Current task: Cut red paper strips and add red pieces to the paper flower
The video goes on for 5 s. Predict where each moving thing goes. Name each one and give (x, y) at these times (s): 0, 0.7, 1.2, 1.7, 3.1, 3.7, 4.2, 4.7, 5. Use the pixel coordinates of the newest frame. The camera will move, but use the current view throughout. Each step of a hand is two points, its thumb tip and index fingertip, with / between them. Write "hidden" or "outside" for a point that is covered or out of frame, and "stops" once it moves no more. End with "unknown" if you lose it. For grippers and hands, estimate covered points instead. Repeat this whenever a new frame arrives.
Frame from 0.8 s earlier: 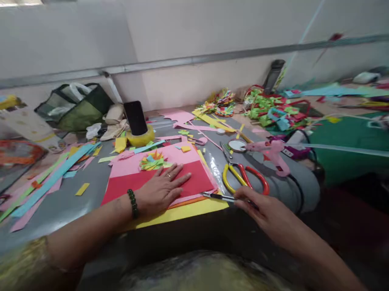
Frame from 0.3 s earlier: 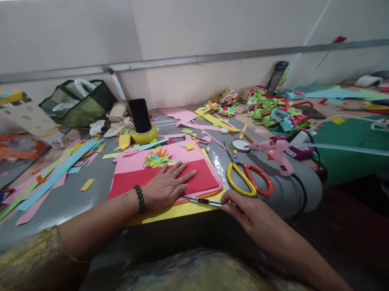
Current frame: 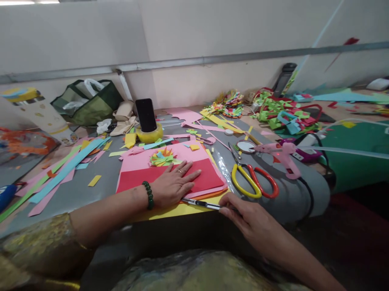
black and silver craft knife: (207, 205) (200, 204) (164, 210) (127, 215) (120, 232) (228, 159) (220, 157) stops
red paper strip: (169, 178) (178, 177) (177, 177) (178, 176) (182, 174) (175, 178) (173, 176) (173, 182) (172, 185)
left hand: (196, 183)/(201, 172) (164, 187)/(177, 175) (164, 185)/(175, 174) (164, 182)/(175, 173) (157, 185)/(169, 172) (162, 203)/(167, 187) (162, 198)/(165, 184) (159, 197)/(163, 196) (146, 179)/(148, 184)
right hand: (223, 206)/(224, 211) (223, 207)/(225, 212) (196, 207)/(198, 213) (164, 205)/(165, 210) (167, 219)/(169, 225) (237, 165)/(239, 162) (200, 186)/(192, 184) (199, 189)/(202, 194) (196, 173)/(202, 177)

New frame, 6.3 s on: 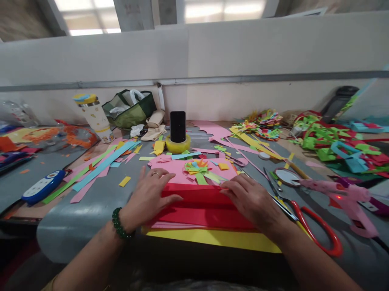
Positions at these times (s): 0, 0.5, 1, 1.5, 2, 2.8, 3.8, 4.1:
red paper strip: (199, 206) (208, 209) (206, 203) (206, 209) (205, 212) (205, 213) (208, 214) (209, 214)
left hand: (180, 195)/(175, 176) (192, 204)/(188, 189) (191, 204)/(189, 204) (189, 206)/(184, 212) (189, 190)/(184, 192) (192, 191)/(188, 187) (203, 194)/(194, 191) (202, 189)/(196, 192)
right hand: (225, 190)/(221, 189) (232, 199)/(224, 193) (224, 205)/(226, 210) (231, 212)/(232, 215) (225, 197)/(228, 200) (226, 194)/(228, 196) (227, 195)/(228, 196) (222, 198)/(224, 179)

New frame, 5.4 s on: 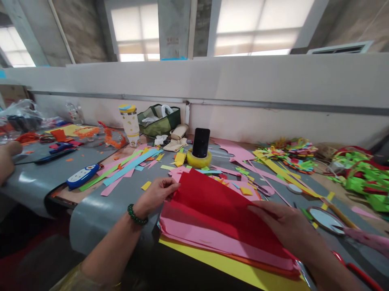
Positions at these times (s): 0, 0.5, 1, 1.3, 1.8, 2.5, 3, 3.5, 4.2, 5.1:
red paper strip: (222, 210) (261, 199) (240, 205) (222, 231) (219, 225) (219, 218) (224, 211) (221, 213) (215, 214) (212, 220)
red paper strip: hidden (157, 155) (136, 170) stops
left hand: (183, 184)/(176, 193) (129, 168)/(128, 172) (125, 173)/(104, 163) (194, 231)/(203, 231) (191, 210)/(185, 215) (185, 202)/(182, 198) (182, 190)/(174, 182) (181, 196)/(170, 189) (171, 198)/(163, 190) (175, 198)/(177, 192)
right hand: (252, 206)/(246, 206) (292, 211)/(286, 209) (278, 221)/(266, 215) (255, 251)/(239, 248) (248, 230)/(259, 238) (262, 228)/(267, 235) unknown

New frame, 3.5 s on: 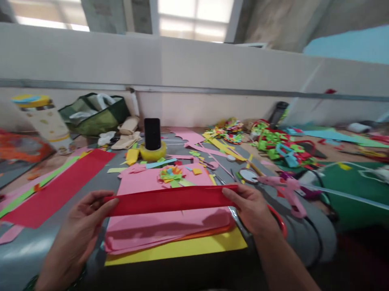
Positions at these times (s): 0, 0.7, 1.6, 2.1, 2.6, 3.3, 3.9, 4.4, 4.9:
red paper strip: (171, 200) (167, 202) (170, 207) (170, 208) (174, 206) (171, 205) (173, 205) (170, 207) (163, 208)
left hand: (124, 199)/(114, 193) (117, 202)/(108, 196) (127, 199)/(130, 191) (127, 202)/(132, 192) (129, 212)/(155, 212) (146, 256)/(169, 213) (148, 273)/(172, 213) outside/(143, 221) outside/(129, 226)
right hand: (223, 189)/(221, 189) (225, 188)/(221, 191) (209, 194)/(215, 201) (208, 195)/(215, 202) (209, 193)/(211, 181) (203, 208)/(178, 213) (201, 213)/(176, 213) unknown

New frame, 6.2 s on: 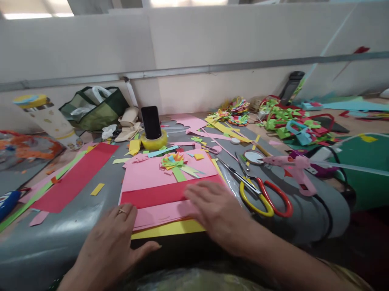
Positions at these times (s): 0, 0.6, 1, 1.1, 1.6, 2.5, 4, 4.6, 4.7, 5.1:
black and silver craft knife: (239, 178) (239, 178) (237, 176) (235, 175) (247, 182) (241, 212) (246, 196) (239, 204) (240, 209) (238, 213)
red paper strip: (171, 193) (171, 195) (178, 193) (181, 192) (185, 191) (164, 200) (164, 200) (159, 206) stops
left hand: (154, 240)/(137, 219) (150, 237)/(134, 212) (160, 214)/(148, 200) (180, 204)/(169, 190) (199, 192)/(193, 186) (194, 199)/(198, 180) (202, 207)/(198, 195) (191, 190)/(194, 195) (190, 188)/(193, 194) (201, 206)/(208, 188)
right hand: (187, 211)/(184, 196) (213, 212)/(210, 201) (243, 180)/(246, 180) (243, 178)/(245, 180) (270, 190)/(264, 191) (252, 213)/(243, 210) (267, 205)/(259, 198) (261, 212)/(252, 205) (259, 215)/(249, 209) (254, 217)/(244, 212)

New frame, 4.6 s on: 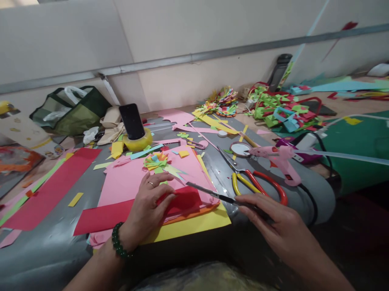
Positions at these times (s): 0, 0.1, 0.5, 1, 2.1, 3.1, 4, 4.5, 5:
black and silver craft knife: (225, 199) (226, 204) (224, 209) (223, 211) (221, 206) (211, 206) (191, 214) (191, 210) (170, 219)
red paper strip: (135, 212) (135, 211) (134, 210) (132, 212) (136, 211) (158, 198) (155, 200) (158, 197) (158, 196)
left hand: (171, 191)/(174, 196) (170, 189)/(173, 195) (183, 207)/(191, 186) (190, 212)/(193, 190) (186, 223)/(182, 187) (193, 225)/(184, 184) (177, 232)/(173, 188) (154, 231)/(155, 189) (151, 233)/(151, 191)
right hand: (243, 208)/(234, 201) (240, 211)/(232, 206) (236, 214)/(228, 209) (238, 216)/(230, 212) (231, 209)/(225, 205) (225, 210)/(218, 203) (210, 214)/(203, 211) (204, 212)/(200, 205) (192, 217)/(187, 216)

